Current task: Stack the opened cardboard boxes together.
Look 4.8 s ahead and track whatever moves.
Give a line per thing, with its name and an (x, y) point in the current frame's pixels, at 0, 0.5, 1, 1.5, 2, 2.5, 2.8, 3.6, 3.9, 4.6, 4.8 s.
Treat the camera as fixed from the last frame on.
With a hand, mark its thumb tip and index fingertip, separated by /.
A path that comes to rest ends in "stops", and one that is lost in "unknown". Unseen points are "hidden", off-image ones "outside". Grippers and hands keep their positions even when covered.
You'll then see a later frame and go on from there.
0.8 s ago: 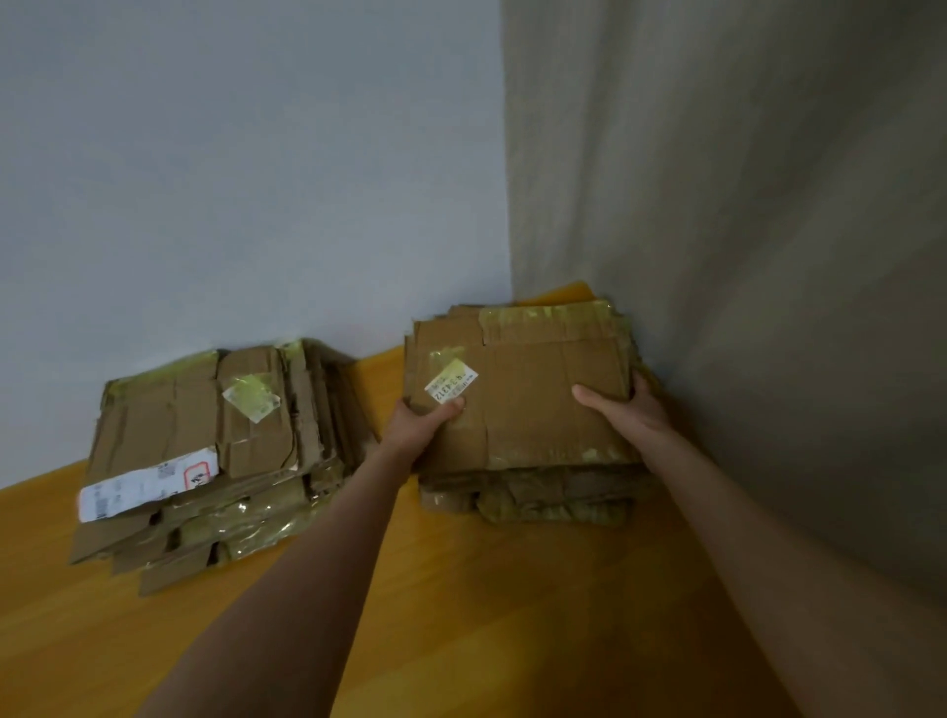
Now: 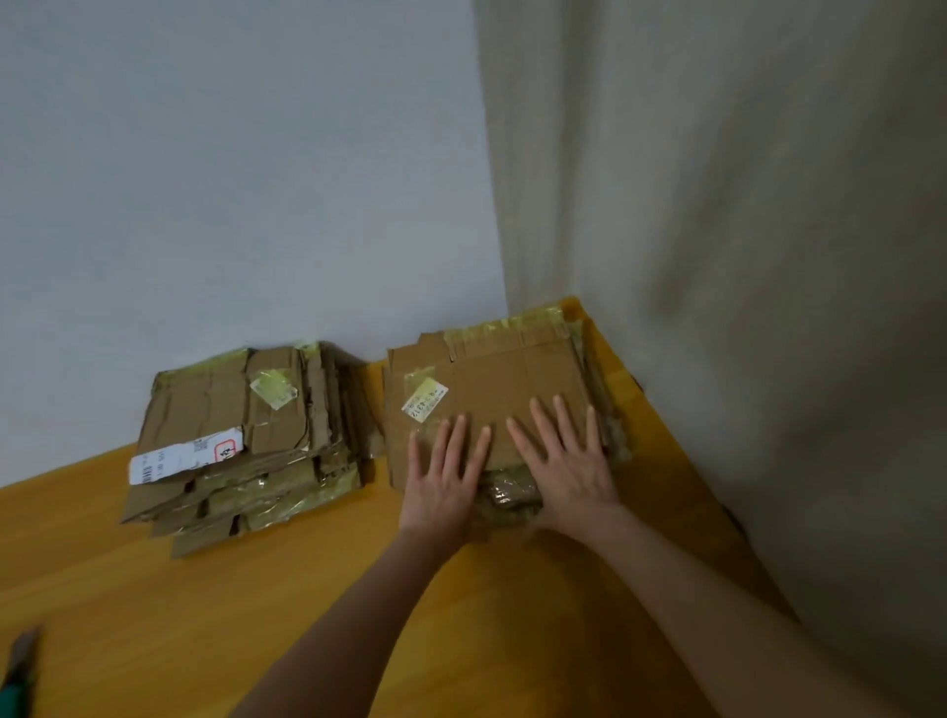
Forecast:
stack of flattened cardboard boxes with small label: (496, 407) (501, 379) (502, 376) (502, 381) (506, 377) (510, 379) (513, 374) (532, 366) stops
stack of flattened cardboard boxes with long white label: (244, 437) (244, 437) (244, 437) (244, 437) (244, 437) (244, 437) (244, 437) (262, 437) (272, 440) (315, 417) (323, 419)
left hand: (500, 525)/(482, 423) (494, 471)/(508, 373) (514, 440)/(478, 361) (461, 359)/(410, 379) (512, 455)/(473, 356) (475, 454)/(488, 365) (481, 461)/(475, 372) (166, 437)/(112, 437) (188, 446)/(180, 454) (328, 475)/(295, 387) (338, 487)/(312, 397)
right hand: (513, 525)/(512, 409) (545, 447)/(531, 357) (531, 458)/(516, 358) (530, 368)/(583, 350) (514, 401)/(547, 314) (531, 449)/(527, 354) (506, 451)/(522, 360) (207, 509)/(206, 419) (223, 512)/(217, 420) (324, 480)/(312, 377) (346, 481)/(327, 386)

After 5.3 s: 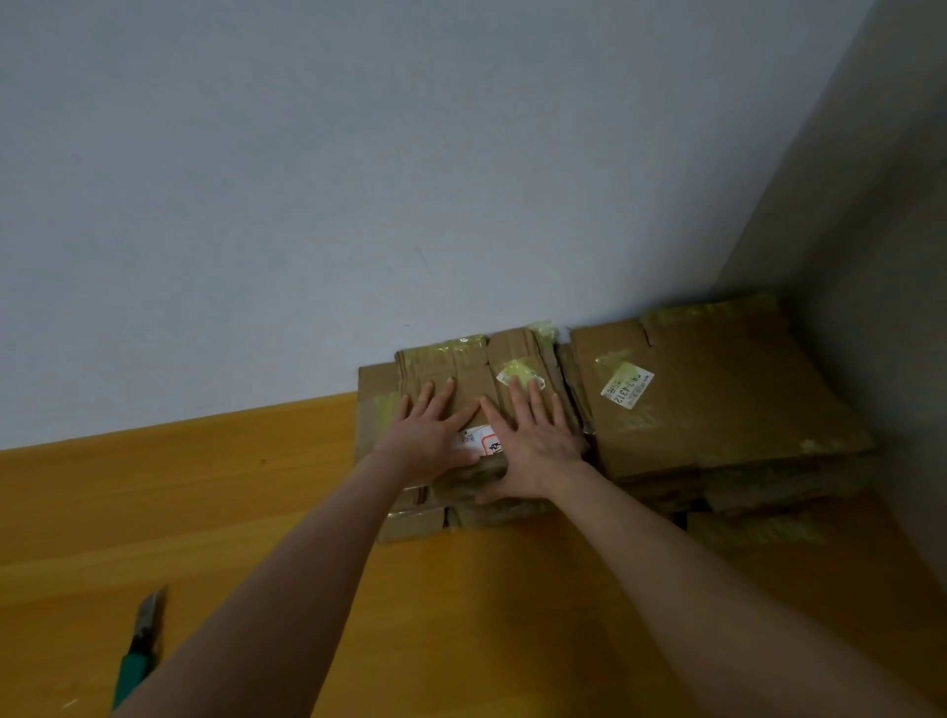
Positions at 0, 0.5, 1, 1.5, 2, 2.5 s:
stack of flattened cardboard boxes with small label: (713, 406) (713, 406) (703, 400) (705, 399) (693, 397) (702, 398)
left hand: (479, 453)/(475, 392) (518, 454)/(511, 407) (502, 454)/(516, 408) (541, 439)/(528, 389) (548, 461)/(532, 395) (573, 457)/(562, 385)
right hand: (474, 498)/(484, 390) (517, 489)/(534, 376) (601, 488)/(609, 393) (630, 532)/(624, 405) (699, 494)/(695, 373) (659, 475)/(643, 397)

